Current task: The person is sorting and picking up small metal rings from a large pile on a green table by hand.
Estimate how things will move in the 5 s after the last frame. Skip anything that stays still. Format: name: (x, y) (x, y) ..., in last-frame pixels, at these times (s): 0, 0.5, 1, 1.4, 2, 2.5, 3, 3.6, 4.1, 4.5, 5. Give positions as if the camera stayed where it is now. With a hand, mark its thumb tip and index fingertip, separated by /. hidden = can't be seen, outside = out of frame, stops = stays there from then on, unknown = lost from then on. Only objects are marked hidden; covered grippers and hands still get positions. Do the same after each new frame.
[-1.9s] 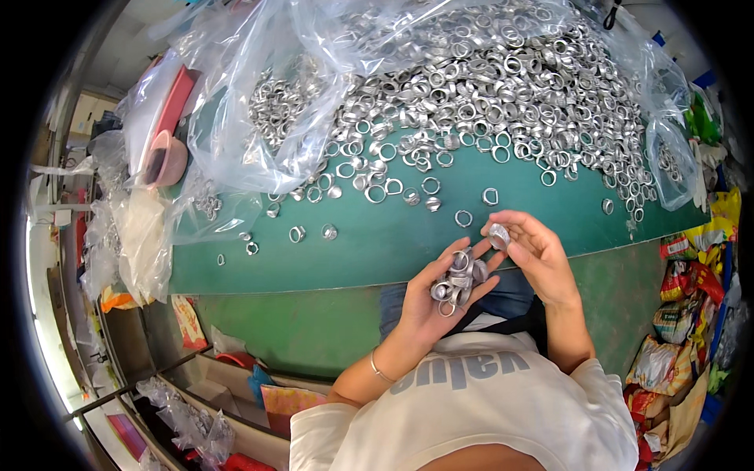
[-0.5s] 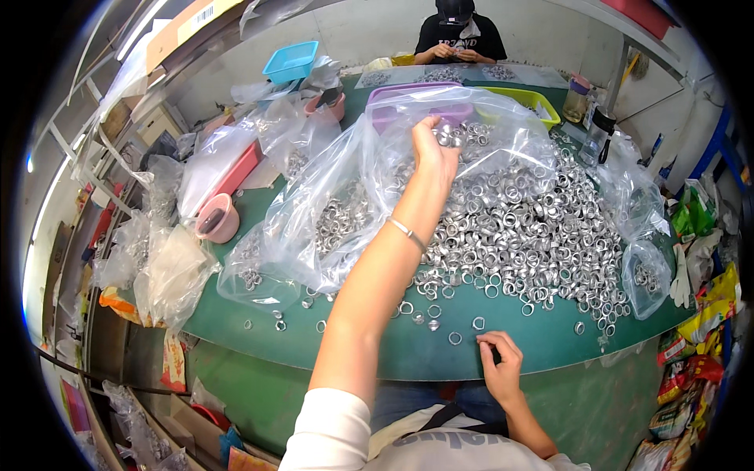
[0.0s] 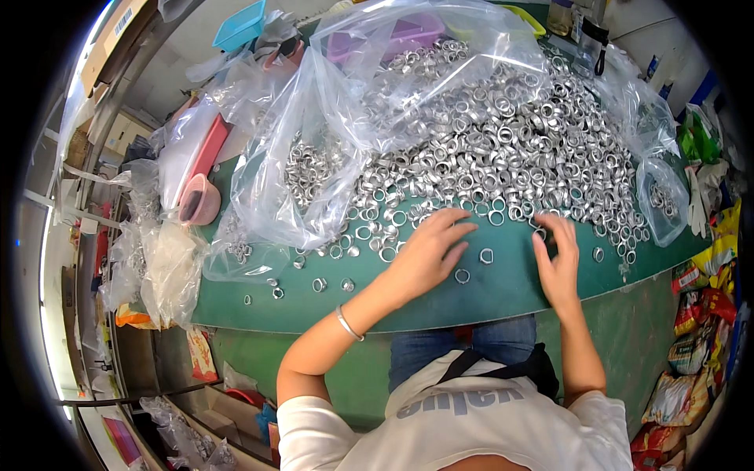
left hand: (465, 242)/(475, 224) (439, 266)/(447, 244) (425, 279)/(438, 257) (450, 250)/(453, 235) (349, 198)/(335, 177) (427, 272)/(437, 257) (448, 278)/(461, 257) (473, 287)/(484, 275) (482, 290)/(482, 270) (481, 286)/(483, 270) (489, 268)/(489, 251)
right hand: (533, 238)/(535, 221) (492, 288)/(492, 253) (481, 279)/(483, 252) (494, 251)/(496, 232) (508, 263)/(511, 242) (539, 248)/(543, 236) (510, 247)/(514, 242) (500, 294)/(506, 269) (542, 267)/(554, 245) (557, 250)/(565, 238) (525, 276)/(532, 258)

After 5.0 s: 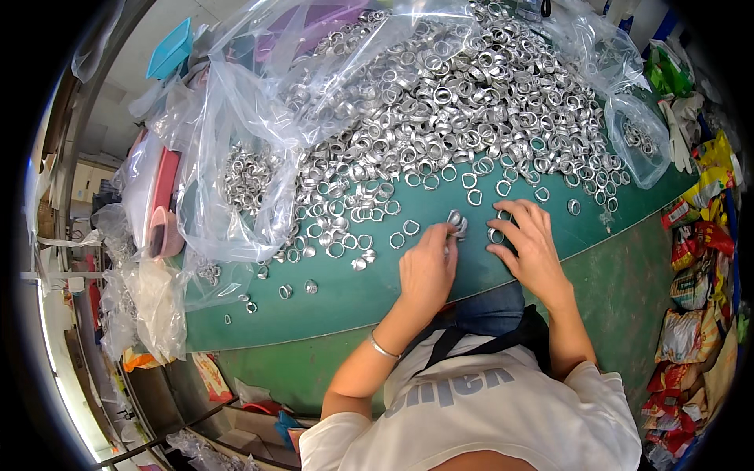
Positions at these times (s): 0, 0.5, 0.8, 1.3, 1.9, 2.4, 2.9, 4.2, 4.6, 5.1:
left hand: (454, 241)/(451, 224) (441, 243)/(441, 237) (294, 203)/(297, 198) (406, 237)/(407, 217) (401, 156)/(414, 120) (410, 224)/(420, 194) (420, 236)/(441, 211) (368, 263)/(364, 255) (380, 276)/(377, 269) (378, 279)/(376, 271)
right hand: (495, 244)/(498, 223) (479, 247)/(478, 226) (488, 238)/(487, 222) (486, 203)/(487, 167) (450, 167)/(455, 121) (440, 234)/(428, 195) (489, 191)/(485, 173) (474, 229)/(471, 214) (464, 219)/(460, 203) (409, 251)/(400, 231)

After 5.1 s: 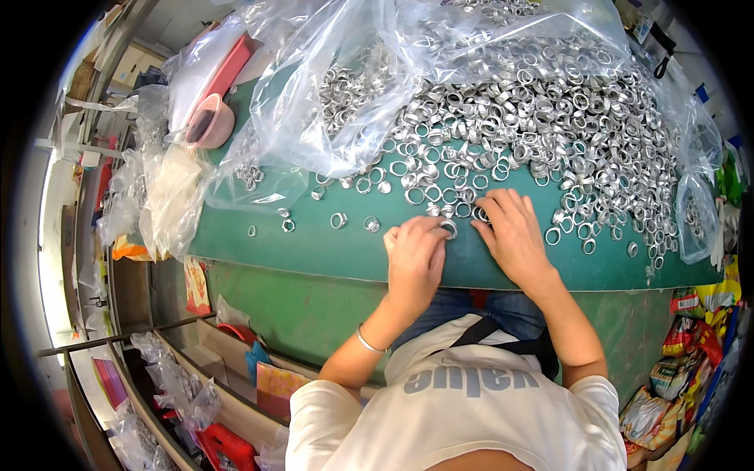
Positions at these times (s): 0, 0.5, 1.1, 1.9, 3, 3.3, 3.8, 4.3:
left hand: (442, 243)/(447, 234) (465, 260)/(468, 245) (469, 249)/(484, 220) (500, 263)/(506, 237) (496, 269)/(503, 251) (496, 270)/(499, 235) (484, 270)/(505, 252) (482, 308)/(498, 309)
right hand: (480, 226)/(481, 204) (532, 241)/(529, 221) (514, 212)/(505, 193) (507, 208)/(505, 181) (481, 185)/(470, 172) (504, 226)/(499, 213) (508, 225)/(503, 217) (483, 280)/(478, 243)

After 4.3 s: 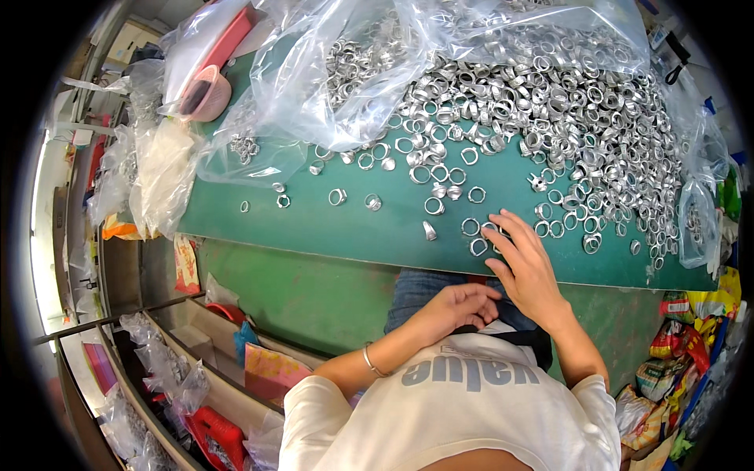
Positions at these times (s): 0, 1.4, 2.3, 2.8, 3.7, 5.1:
handful of metal rings: (481, 235) (466, 290) (488, 305) (501, 302) (494, 297) (502, 295)
left hand: (483, 295)/(498, 296) (466, 263)/(491, 269) (499, 288)/(509, 285) (513, 283)/(529, 281) (496, 272)/(521, 280) (502, 268)/(531, 278)
right hand: (486, 265)/(483, 227) (482, 310)/(474, 292) (495, 249)/(524, 206) (567, 239)/(575, 233) (540, 278)/(544, 269) (553, 211)/(563, 190)

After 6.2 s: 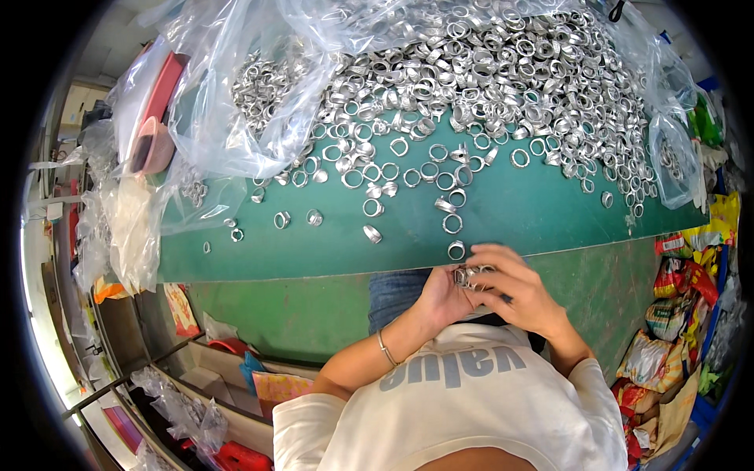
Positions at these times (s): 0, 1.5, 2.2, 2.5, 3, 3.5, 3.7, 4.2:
handful of metal rings: (469, 278) (469, 301) (465, 292) (460, 293) (423, 294) (436, 292) stops
left hand: (462, 251)/(487, 252) (487, 280)/(500, 276) (475, 262)/(492, 272) (461, 264)/(482, 268) (418, 263)/(439, 265) (440, 273)/(455, 266) (442, 270)/(458, 264) (437, 266)/(457, 267)
right hand: (477, 297)/(472, 275) (457, 234)/(447, 191) (437, 174)/(429, 160) (390, 199)/(382, 183) (422, 287)/(401, 272) (416, 206)/(401, 176) (454, 186)/(435, 159) (385, 165)/(371, 147)

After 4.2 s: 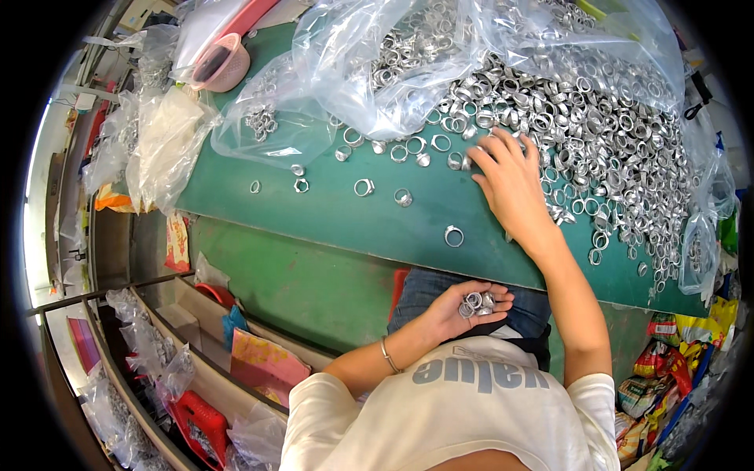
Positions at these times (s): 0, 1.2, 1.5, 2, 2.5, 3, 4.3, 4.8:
handful of metal rings: (477, 304) (481, 305) (483, 304) (487, 310) (483, 309) (482, 307) (490, 304) (497, 310)
left hand: (486, 282)/(502, 288) (490, 283)/(507, 290) (492, 283)/(509, 289) (499, 292)/(508, 296) (498, 289)/(507, 294) (488, 282)/(504, 294) (499, 279)/(522, 289) (505, 290)/(519, 295)
right hand: (479, 173)/(474, 152) (508, 215)/(508, 203) (551, 223)/(554, 221) (518, 191)/(522, 162) (539, 206)/(541, 190) (512, 226)/(516, 213) (540, 272)/(542, 266) (527, 307)/(533, 293)

